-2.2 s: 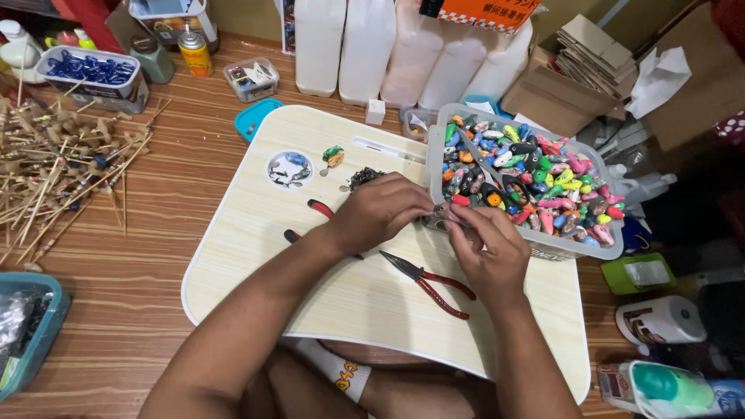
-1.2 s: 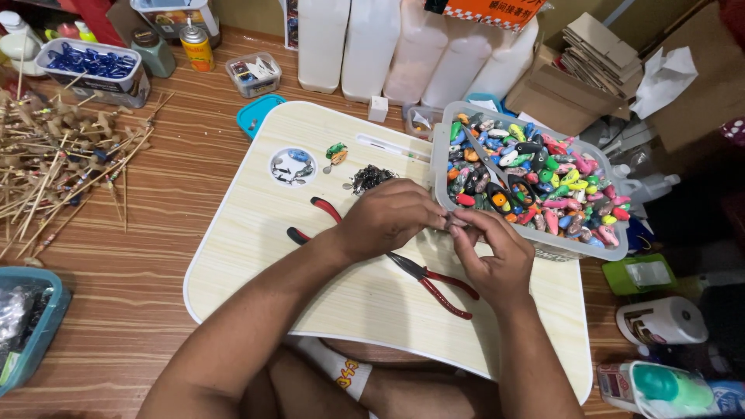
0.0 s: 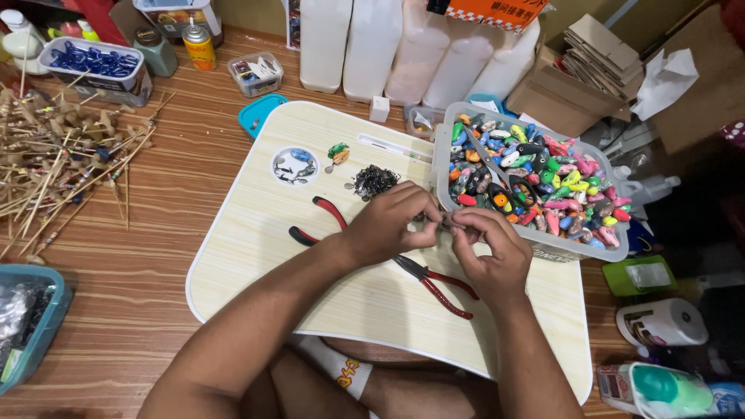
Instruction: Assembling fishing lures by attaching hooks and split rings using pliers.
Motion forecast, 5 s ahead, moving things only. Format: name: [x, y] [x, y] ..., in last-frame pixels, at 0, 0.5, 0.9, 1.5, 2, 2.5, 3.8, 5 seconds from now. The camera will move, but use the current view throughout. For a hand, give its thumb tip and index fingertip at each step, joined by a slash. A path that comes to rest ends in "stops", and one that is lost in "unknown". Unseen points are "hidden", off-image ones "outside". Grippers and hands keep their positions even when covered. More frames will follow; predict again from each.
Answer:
small speckled pinkish-gray frog lure: [447, 220] [448, 223] [452, 222] [448, 217] [451, 220] [450, 214] [442, 239] [448, 250]
left hand: [435, 219]/[435, 220] [443, 228]/[436, 230] [443, 222]/[445, 218] [435, 210]/[447, 193] [440, 213]/[448, 213] [437, 206]/[441, 204] [443, 229]/[453, 225] [445, 238]/[456, 234]
right hand: [453, 222]/[455, 216] [450, 231]/[453, 222] [455, 227]/[460, 216] [459, 223]/[465, 211] [456, 228]/[464, 216] [472, 222]/[474, 218] [458, 228]/[459, 224] [460, 233]/[464, 227]

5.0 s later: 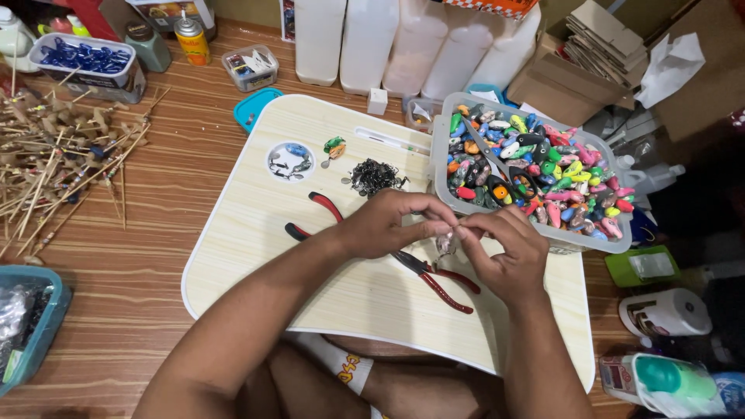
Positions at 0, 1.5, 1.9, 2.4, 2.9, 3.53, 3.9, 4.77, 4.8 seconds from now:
small speckled pinkish-gray frog lure: [446, 242] [456, 229] [441, 220] [446, 231] [446, 233] [448, 236] [451, 228] stops
left hand: [442, 230]/[454, 227] [446, 216]/[451, 219] [449, 233]/[454, 213] [442, 238]/[456, 211] [438, 225]/[455, 221] [444, 225]/[450, 226] [446, 222]/[450, 221] [452, 223]/[456, 218] [452, 222]/[455, 217]
right hand: [458, 225]/[462, 219] [471, 224]/[472, 225] [465, 221]/[466, 219] [455, 229]/[453, 229] [464, 226]/[464, 225] [462, 232]/[462, 229] [466, 227]/[466, 226] [473, 219]/[473, 220] [473, 219]/[473, 220]

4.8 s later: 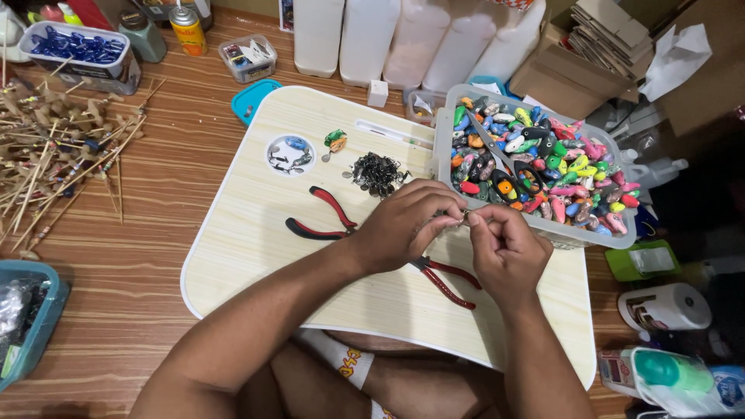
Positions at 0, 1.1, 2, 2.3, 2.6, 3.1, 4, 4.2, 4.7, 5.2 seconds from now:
small speckled pinkish-gray frog lure: [456, 219] [455, 221] [451, 223] [439, 206] [419, 171] [442, 197] [455, 200] [454, 201] [453, 203] [450, 213]
left hand: [455, 218]/[459, 213] [452, 216]/[456, 217] [454, 226]/[454, 201] [445, 208]/[440, 184] [414, 158]/[421, 149] [434, 191]/[444, 169] [452, 221]/[455, 182] [449, 221]/[453, 184] [447, 224]/[458, 183] [445, 215]/[467, 183]
right hand: [476, 214]/[476, 215] [474, 211]/[475, 209] [478, 212]/[478, 207] [475, 215]/[464, 202] [426, 245]/[415, 234] [460, 220]/[455, 211] [470, 213]/[466, 212] [466, 213]/[467, 211] [469, 215]/[468, 212] [469, 220]/[466, 215]

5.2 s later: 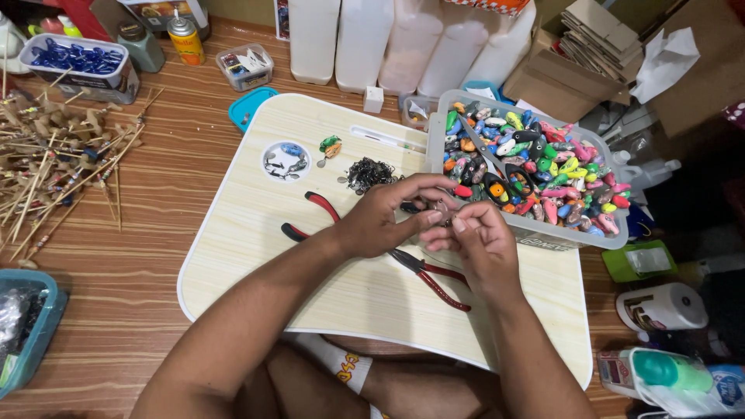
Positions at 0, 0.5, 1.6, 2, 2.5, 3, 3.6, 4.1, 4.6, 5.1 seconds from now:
left hand: [436, 216]/[457, 184] [438, 219]/[443, 213] [440, 223]/[456, 200] [442, 225]/[457, 206] [445, 237]/[458, 210] [443, 215]/[455, 201] [438, 212]/[448, 192] [440, 224]/[456, 209] [438, 218]/[456, 197] [437, 210]/[454, 184]
right hand: [461, 221]/[459, 217] [451, 233]/[452, 223] [463, 231]/[471, 214] [463, 231]/[469, 217] [458, 235]/[468, 221] [452, 231]/[469, 218] [457, 231]/[475, 220] [464, 229]/[472, 219] [451, 234]/[466, 220] [447, 232]/[464, 222]

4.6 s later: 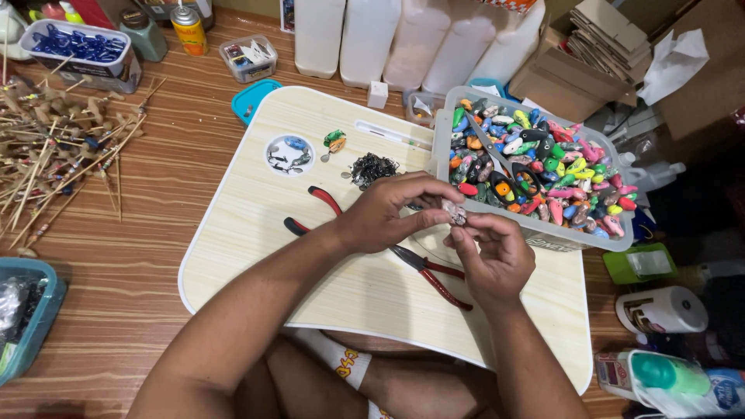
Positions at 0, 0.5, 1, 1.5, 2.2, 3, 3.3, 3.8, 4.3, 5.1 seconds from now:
left hand: [444, 216]/[464, 195] [444, 208]/[462, 182] [434, 191]/[454, 187] [441, 218]/[453, 184] [445, 217]/[450, 187] [441, 210]/[443, 193] [447, 224]/[454, 194] [451, 224]/[462, 202] [452, 226]/[465, 203] [446, 215]/[458, 191]
right hand: [456, 232]/[472, 219] [452, 231]/[470, 221] [446, 229]/[465, 218] [455, 220]/[454, 217] [455, 212]/[452, 209] [463, 221]/[470, 208] [465, 228]/[473, 211] [467, 228]/[477, 213] [470, 227]/[479, 213] [457, 233]/[477, 220]

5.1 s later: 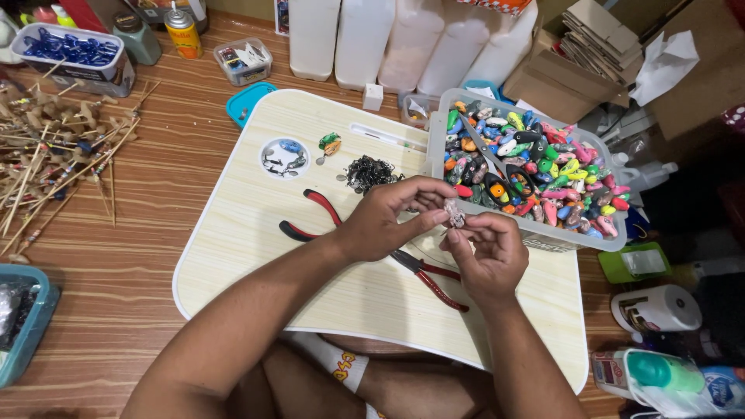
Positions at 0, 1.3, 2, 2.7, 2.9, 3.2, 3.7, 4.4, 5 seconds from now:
small speckled pinkish-gray frog lure: [454, 214] [449, 216] [443, 213] [439, 201] [436, 199] [430, 192] [430, 200] [451, 213] [466, 212]
left hand: [442, 217]/[453, 192] [437, 216]/[450, 197] [438, 207]/[449, 191] [423, 182]/[443, 183] [426, 185]/[440, 178] [440, 218]/[434, 174] [437, 224]/[438, 182] [441, 226]/[460, 195] [444, 229]/[464, 206]
right hand: [453, 234]/[473, 221] [450, 231]/[466, 219] [442, 230]/[462, 223] [434, 228]/[450, 223] [422, 242]/[432, 238] [421, 271]/[432, 257] [437, 229]/[450, 215] [454, 224]/[463, 205] [463, 221]/[474, 203]

